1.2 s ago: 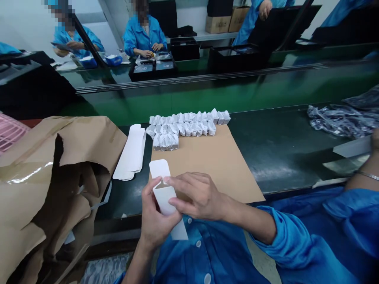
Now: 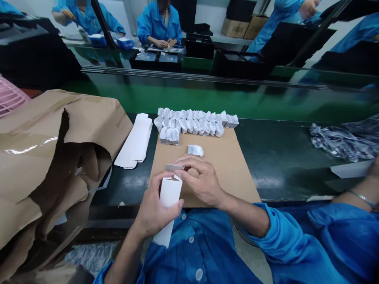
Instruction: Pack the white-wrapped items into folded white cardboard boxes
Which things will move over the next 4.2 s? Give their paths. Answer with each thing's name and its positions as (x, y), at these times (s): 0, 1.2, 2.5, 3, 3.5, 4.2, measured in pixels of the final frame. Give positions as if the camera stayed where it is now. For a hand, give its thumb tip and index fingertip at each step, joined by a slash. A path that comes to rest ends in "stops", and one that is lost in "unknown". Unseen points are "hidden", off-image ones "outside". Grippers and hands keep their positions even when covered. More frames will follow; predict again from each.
white cardboard box: (168, 204) (178, 208) (194, 174) (194, 171) (198, 170) (192, 181)
white-wrapped item: (195, 151) (195, 151) (198, 146) (207, 143) (207, 191) (207, 172)
left hand: (177, 196)/(171, 175) (186, 204)/(172, 171) (187, 179)/(189, 170) (188, 179)/(190, 166) (178, 180)/(174, 162) (181, 185)/(180, 167)
right hand: (177, 170)/(173, 168) (185, 193)/(173, 188) (202, 151)/(199, 142) (209, 148)/(208, 140) (210, 196)/(203, 179) (217, 175)/(203, 166)

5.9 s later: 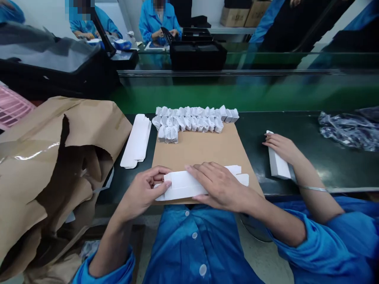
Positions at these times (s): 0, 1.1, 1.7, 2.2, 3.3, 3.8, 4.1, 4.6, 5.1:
white cardboard box: (198, 183) (174, 180) (182, 195) (183, 198) (167, 187) (169, 178) (171, 176) (164, 177) (167, 182)
white-wrapped item: (174, 134) (174, 134) (174, 134) (174, 134) (176, 134) (194, 149) (191, 147) (197, 165) (200, 167)
left hand: (174, 182)/(174, 176) (191, 171)/(166, 149) (189, 189)/(182, 173) (193, 186)/(170, 153) (153, 166)/(160, 151) (168, 183)/(176, 170) (173, 184)/(174, 168) (167, 181)/(163, 166) (174, 184)/(169, 170)
right hand: (192, 197)/(185, 169) (182, 199)/(184, 167) (194, 142)/(189, 156) (184, 168)/(180, 168) (182, 135)/(173, 136) (194, 140)/(196, 143) (197, 150)/(191, 144) (198, 167)/(197, 164) (202, 164)/(195, 163)

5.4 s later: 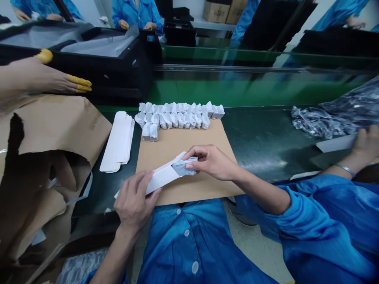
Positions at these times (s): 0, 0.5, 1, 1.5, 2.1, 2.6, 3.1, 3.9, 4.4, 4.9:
white cardboard box: (154, 181) (156, 188) (147, 200) (144, 197) (140, 182) (150, 181) (146, 184) (153, 212) (159, 236) (171, 230)
white-wrapped item: (184, 166) (187, 176) (176, 198) (167, 197) (171, 174) (179, 175) (179, 173) (180, 205) (177, 197) (184, 204)
left hand: (158, 181)/(152, 171) (160, 190)/(153, 184) (177, 207)/(171, 192) (169, 205)/(169, 189) (173, 179)/(171, 168) (171, 184)/(170, 165) (160, 186)/(162, 171) (164, 211)/(167, 195) (170, 229)/(177, 206) (181, 241)/(184, 221)
right hand: (184, 167)/(182, 163) (198, 186)/(186, 180) (190, 216)/(179, 208) (182, 213)/(173, 205) (182, 177)/(173, 175) (178, 176)/(176, 172) (179, 178)/(176, 176) (192, 214)/(181, 209) (178, 200)/(168, 184) (187, 211)/(180, 209)

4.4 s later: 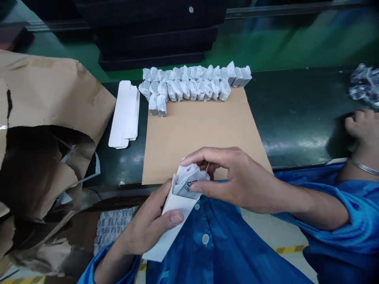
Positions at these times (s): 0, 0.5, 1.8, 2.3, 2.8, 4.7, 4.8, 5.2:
white cardboard box: (170, 217) (183, 211) (182, 207) (259, 132) (291, 123) hidden hidden hidden
white-wrapped item: (191, 181) (197, 193) hidden hidden hidden hidden hidden hidden
white cardboard box: hidden hidden hidden (108, 111) (116, 106) (211, 176) (195, 172) (199, 168)
left hand: (182, 212)/(190, 187) (194, 223)/(196, 201) (184, 207)/(189, 189) (180, 123)/(152, 95) (118, 117)/(110, 114) unknown
right hand: (192, 183)/(179, 165) (202, 196)/(194, 194) (203, 210)/(186, 198) (254, 139)/(258, 122) (293, 112)/(297, 104) (199, 185)/(191, 161) (199, 182)/(196, 157) (199, 178)/(199, 154)

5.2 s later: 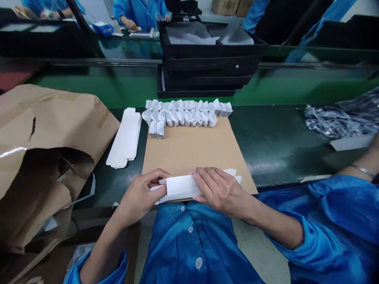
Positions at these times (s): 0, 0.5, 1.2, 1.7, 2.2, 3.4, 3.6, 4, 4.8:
white cardboard box: (192, 185) (194, 188) (171, 166) (195, 190) (192, 199) (200, 207) (197, 209) (177, 191) (185, 168)
white-wrapped item: (212, 119) (212, 119) (212, 119) (212, 119) (212, 119) (212, 119) (212, 119) (212, 119) (219, 125)
left hand: (169, 186)/(171, 183) (165, 185)/(172, 183) (196, 175)/(140, 153) (201, 190)/(175, 156) (199, 198)/(191, 174) (202, 199)/(187, 165) (199, 197)/(184, 165) (181, 178)/(158, 161) (181, 177)/(182, 162)
right hand: (193, 195)/(192, 173) (194, 192)/(190, 175) (190, 194)/(195, 167) (193, 179)/(195, 158) (215, 159)/(205, 153) (198, 192)/(193, 182) (196, 191)/(191, 181) (189, 201)/(187, 166) (222, 132)/(219, 125)

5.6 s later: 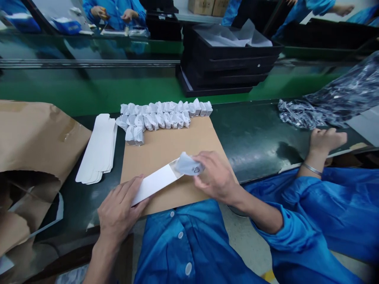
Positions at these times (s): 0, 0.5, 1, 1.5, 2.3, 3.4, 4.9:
white cardboard box: (151, 185) (148, 200) (149, 197) (161, 192) (149, 187) (236, 144) (295, 144)
white-wrapped item: (189, 165) (180, 180) (179, 181) (187, 178) (181, 179) hidden hidden
white cardboard box: hidden hidden hidden hidden (102, 149) (96, 144) (171, 196)
left hand: (148, 191)/(143, 176) (148, 202)/(145, 187) (151, 203)/(147, 184) (158, 201)/(155, 180) (166, 186)/(180, 185) (97, 156)/(75, 148) (138, 196)/(141, 195)
right hand: (199, 170)/(192, 156) (187, 180)/(179, 170) (186, 181)/(185, 178) (192, 175)/(187, 174) (178, 179)/(176, 173) (227, 117)/(231, 119) (175, 193)/(164, 183)

